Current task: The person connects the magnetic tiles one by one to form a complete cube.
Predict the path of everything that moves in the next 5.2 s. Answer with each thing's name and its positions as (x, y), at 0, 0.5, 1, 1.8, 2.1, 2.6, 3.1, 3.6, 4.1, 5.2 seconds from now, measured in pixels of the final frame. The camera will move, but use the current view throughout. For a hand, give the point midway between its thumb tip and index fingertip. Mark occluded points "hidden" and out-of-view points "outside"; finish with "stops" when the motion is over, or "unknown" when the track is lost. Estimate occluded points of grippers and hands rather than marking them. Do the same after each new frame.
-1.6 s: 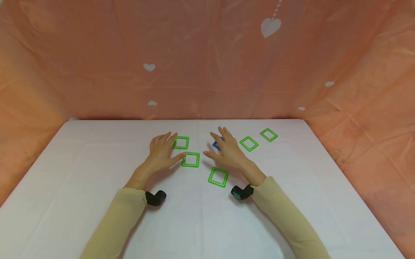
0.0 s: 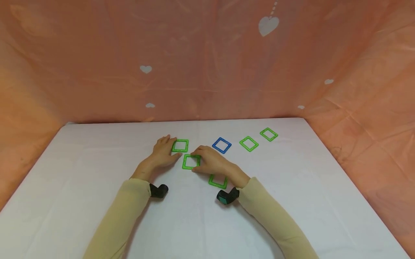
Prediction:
green square magnetic tile: (180, 145) (183, 149) (188, 153) (192, 158) (195, 159) (196, 158) (197, 159) (198, 159) (198, 159) (200, 161)
green square magnetic tile: (191, 162) (196, 164) (200, 162) (203, 155) (205, 155) (207, 154) (207, 154) (208, 155) (208, 152) (209, 149)
left hand: (175, 146) (178, 150) (182, 155) (188, 158) (190, 159) (192, 159) (193, 159) (193, 159) (189, 160) (192, 164)
right hand: (189, 163) (193, 165) (197, 162) (200, 153) (201, 152) (202, 152) (204, 153) (206, 149) (208, 147) (210, 146)

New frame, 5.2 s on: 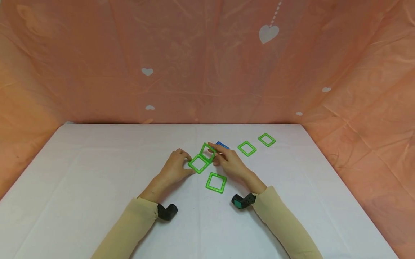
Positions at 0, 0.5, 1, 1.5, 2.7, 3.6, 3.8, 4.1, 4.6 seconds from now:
green square magnetic tile: (216, 183) (216, 183) (216, 183) (216, 183) (216, 182) (218, 178) (219, 174) (217, 166) (215, 162)
left hand: (190, 167) (192, 169) (195, 159) stops
right hand: (209, 149) (208, 148) (207, 149) (206, 152) (210, 180) (211, 180) (213, 175) (212, 167) (211, 160)

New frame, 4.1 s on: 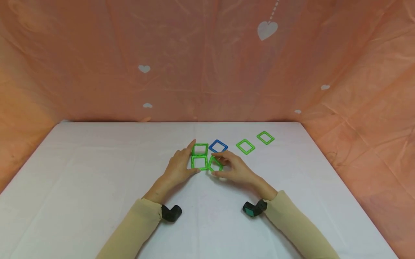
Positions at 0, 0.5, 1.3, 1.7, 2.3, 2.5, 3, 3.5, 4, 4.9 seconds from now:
green square magnetic tile: (215, 165) (213, 160) (212, 158) (210, 157) (209, 157) (209, 157) (209, 157) (209, 155) (209, 153) (207, 152)
right hand: (211, 165) (210, 158) (209, 156) (207, 156) (206, 154) (206, 154) (208, 154) stops

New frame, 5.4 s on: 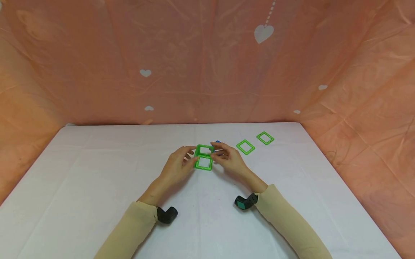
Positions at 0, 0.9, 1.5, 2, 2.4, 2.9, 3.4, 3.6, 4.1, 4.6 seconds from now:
blue and brown square magnetic tile: (218, 145) (218, 145) (220, 148) (222, 152) (221, 151) (219, 149) (218, 150) (217, 151) (214, 153) (213, 154)
right hand: (209, 151) (211, 150) (218, 149) (220, 153) (219, 153) (216, 150) (213, 151) (212, 151) (211, 154) (210, 150)

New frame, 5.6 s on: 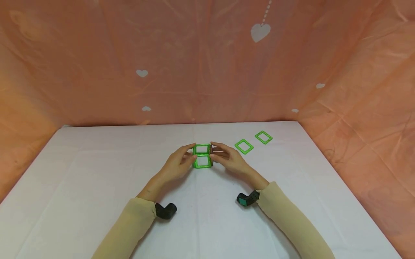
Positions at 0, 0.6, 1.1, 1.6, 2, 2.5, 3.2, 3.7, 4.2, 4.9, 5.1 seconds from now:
green square magnetic tile: (195, 155) (195, 158) (197, 160) (200, 164) (201, 164) (203, 164) stops
blue and brown square magnetic tile: (211, 155) (212, 154) (211, 152) (209, 151) (209, 151) (206, 150) stops
right hand: (209, 150) (210, 153) (212, 152) (212, 150) (212, 150) (209, 152) (208, 151) (208, 150) (224, 145) (236, 146) (237, 147)

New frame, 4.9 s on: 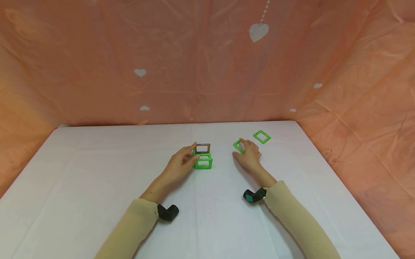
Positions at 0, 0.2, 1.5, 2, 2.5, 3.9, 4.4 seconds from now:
green square magnetic tile: (241, 147) (240, 147) (221, 152) (217, 152) (215, 154) stops
right hand: (235, 146) (235, 146) (217, 150) (215, 151) (212, 153) (221, 149) (237, 144)

